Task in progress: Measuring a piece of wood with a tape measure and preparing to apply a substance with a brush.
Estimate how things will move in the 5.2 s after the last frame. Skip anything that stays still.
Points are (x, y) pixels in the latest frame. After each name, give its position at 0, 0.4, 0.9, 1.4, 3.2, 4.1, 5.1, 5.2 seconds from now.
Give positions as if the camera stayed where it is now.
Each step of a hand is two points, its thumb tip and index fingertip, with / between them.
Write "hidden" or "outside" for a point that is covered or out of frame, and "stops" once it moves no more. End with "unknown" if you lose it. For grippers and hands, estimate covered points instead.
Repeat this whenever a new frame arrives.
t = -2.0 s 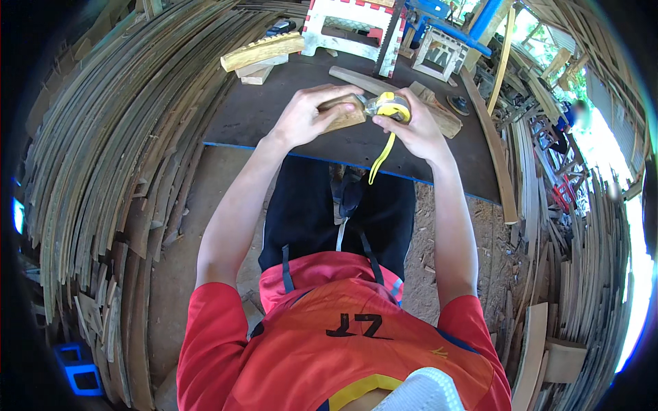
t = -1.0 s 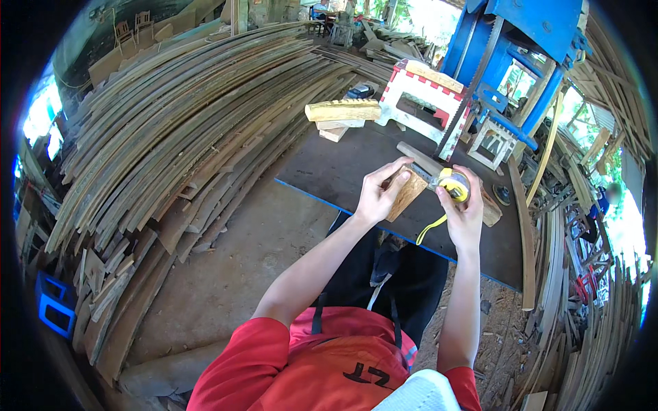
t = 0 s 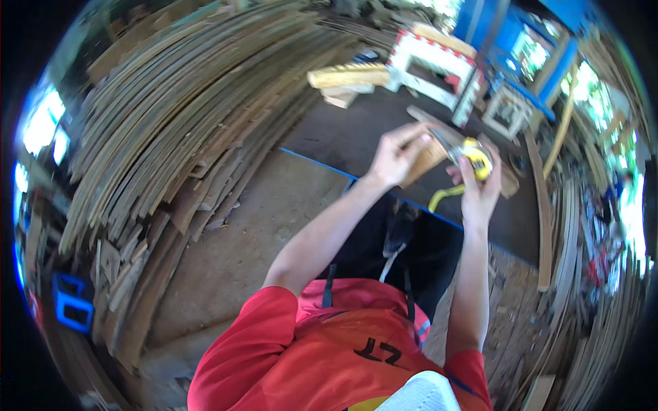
short brown wooden block: (425, 160) (408, 185) (392, 203) (390, 193) (405, 160) (426, 135) (406, 122) (406, 123)
yellow tape measure: (474, 159) (465, 184) (452, 200) (436, 207) (448, 217) (439, 205) (427, 190) (425, 193)
left hand: (427, 138)/(431, 128) (411, 162)/(414, 148) (392, 176)/(400, 165) (377, 149)/(389, 140) (380, 135)/(400, 131) (399, 107)/(408, 99) (383, 103)/(378, 93) (384, 103)/(379, 91)
right hand: (463, 159)/(478, 143) (451, 185)/(468, 163) (436, 198)/(460, 177) (416, 207)/(458, 193) (433, 225)/(462, 194) (404, 212)/(471, 173) (390, 223)/(441, 169) (389, 225)/(439, 170)

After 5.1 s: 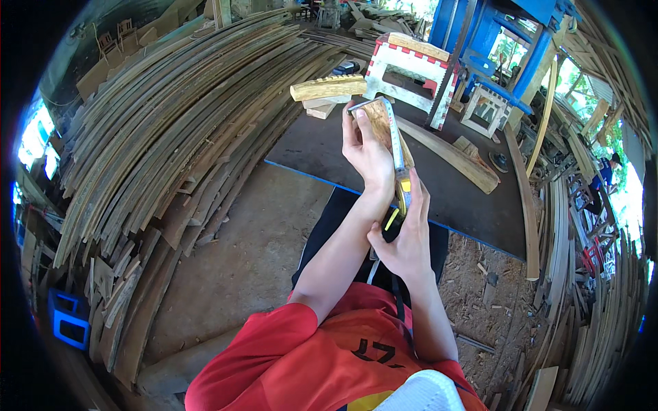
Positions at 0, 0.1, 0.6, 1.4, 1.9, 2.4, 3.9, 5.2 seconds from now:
short brown wooden block: (381, 128) (381, 129) (378, 156) (373, 205) (384, 215) (378, 214) (341, 203) (347, 203)
yellow tape measure: (404, 191) (401, 194) (426, 199) (443, 200) (437, 215) (425, 222) (395, 236) (398, 240)
left hand: (357, 112)/(353, 102) (358, 111)/(354, 101) (358, 126)/(356, 114) (365, 160)/(382, 151) (399, 237)/(405, 178) (390, 221)/(397, 186) (306, 157)/(334, 154) (311, 163)/(336, 161)
right hand: (370, 225)/(416, 169) (370, 227)/(414, 171) (408, 210)/(435, 175) (439, 209)/(457, 185) (424, 232)/(449, 190) (413, 243)/(436, 197) (389, 254)/(409, 213) (388, 256)/(408, 217)

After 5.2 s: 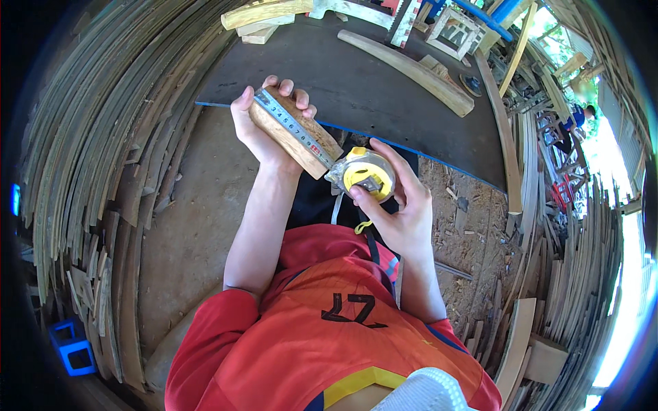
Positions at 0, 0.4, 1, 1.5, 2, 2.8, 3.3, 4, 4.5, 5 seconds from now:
short brown wooden block: (294, 134) (296, 131) (349, 64) (310, 76) (317, 88) (359, 97) (367, 101) (350, 98) (381, 102) (343, 100)
yellow tape measure: (365, 176) (370, 173) (477, 108) (492, 113) (479, 113) stops
round black sanding disc: (471, 84) (471, 84) (471, 84) (471, 84) (468, 83) (410, 69) (386, 84) (367, 90) (414, 86) (363, 88)
left hand: (243, 91)/(275, 85) (244, 88)/(276, 83) (351, 58)/(329, 37) (283, 75)/(285, 55) (287, 101)/(290, 77) (337, 104)/(329, 86) (364, 109)/(352, 96) stops
right hand: (353, 193)/(373, 142) (360, 186)/(378, 142) (464, 109)/(480, 103) (478, 111)/(496, 105) (469, 85)/(469, 75) (425, 70)/(428, 62) (389, 74)/(395, 70) (380, 84)/(389, 84) (404, 73)/(412, 77) (377, 81)/(385, 80)

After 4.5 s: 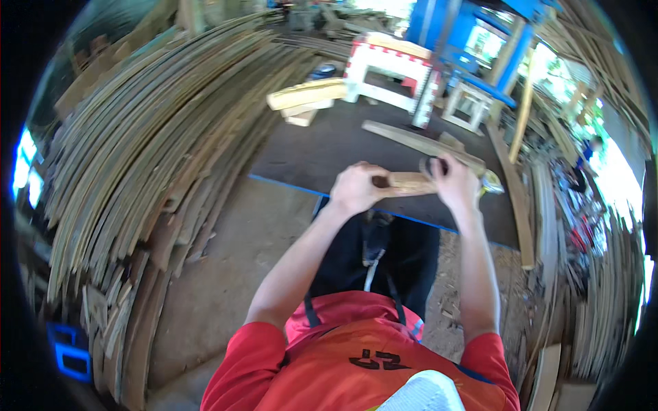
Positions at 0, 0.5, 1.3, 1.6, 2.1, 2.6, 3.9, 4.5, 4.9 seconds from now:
short brown wooden block: (408, 184) (376, 182) (396, 183) (431, 180) (391, 185) (394, 183) (399, 189) (390, 187) (396, 185)
round black sanding disc: (435, 167) (394, 172) (420, 171) (384, 173) (417, 167) (412, 171) (408, 176) stops
left hand: (397, 194)/(383, 181) (394, 194)/(380, 181) (390, 193)/(379, 178) (385, 191)/(374, 178) (382, 192)/(367, 182) (394, 195)/(383, 182) (403, 195)/(391, 185) stops
right hand: (426, 157)/(433, 160) (405, 167)/(411, 165) (420, 168)/(426, 170) (393, 173)/(402, 172) (414, 163)/(422, 167) (418, 170)/(425, 170) (418, 163)/(423, 162) (413, 173)/(419, 171) (409, 175)/(413, 169)

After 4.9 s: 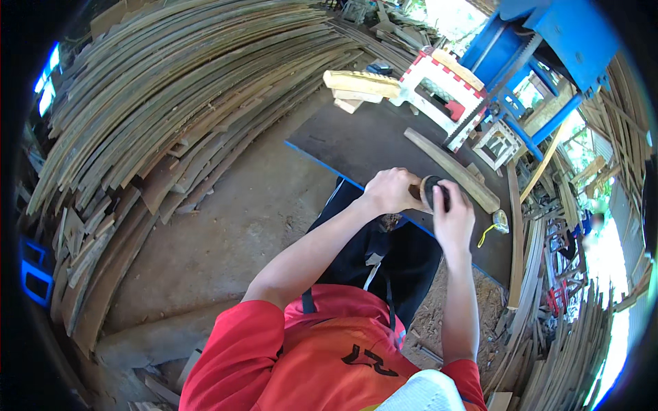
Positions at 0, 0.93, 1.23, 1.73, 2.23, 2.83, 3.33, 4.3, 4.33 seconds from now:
short brown wooden block: (421, 196) (435, 203) (412, 195) (417, 194) (417, 195) (417, 194) (405, 190) (406, 198) (405, 198)
round black sanding disc: (435, 193) (460, 198) (438, 195) (446, 195) (445, 195) (445, 194) (428, 184) (445, 202) (445, 202)
left hand: (425, 207)/(414, 194) (425, 210)/(415, 194) (416, 207)/(411, 189) (411, 204)/(403, 187) (412, 203)/(404, 186) (411, 202)/(404, 186) (416, 205)/(406, 189) (407, 210)/(408, 194) (406, 211)/(407, 194)
right hand: (438, 191)/(442, 187) (456, 193)/(463, 195) (438, 192)/(445, 193) (446, 194)/(453, 195) (447, 192)/(454, 195) (443, 192)/(449, 195) (434, 182)/(441, 182) (443, 200)/(450, 200) (446, 199)/(453, 199)

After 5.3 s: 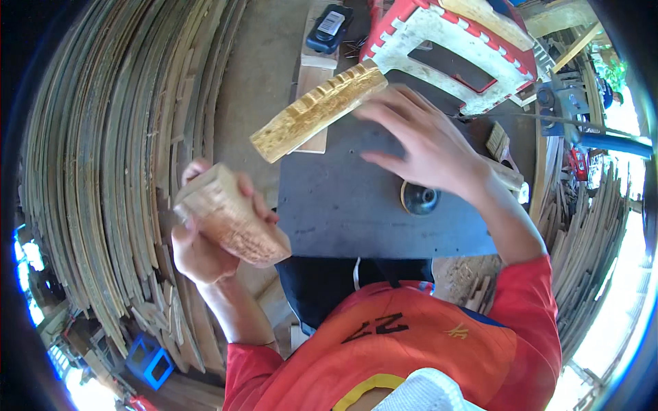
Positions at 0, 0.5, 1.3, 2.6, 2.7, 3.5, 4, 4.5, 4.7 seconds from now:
short brown wooden block: (232, 216) (129, 329) (92, 82) hidden hidden hidden hidden hidden hidden
notched yellowish wood piece: (319, 110) (278, 115) (159, 40) hidden hidden hidden hidden hidden hidden
left hand: (180, 215)/(204, 162) (81, 300)/(116, 261) (97, 53)/(110, 58) unknown
right hand: (375, 155)/(367, 114) (312, 135)/(297, 86) (148, 41)/(177, 36) unknown

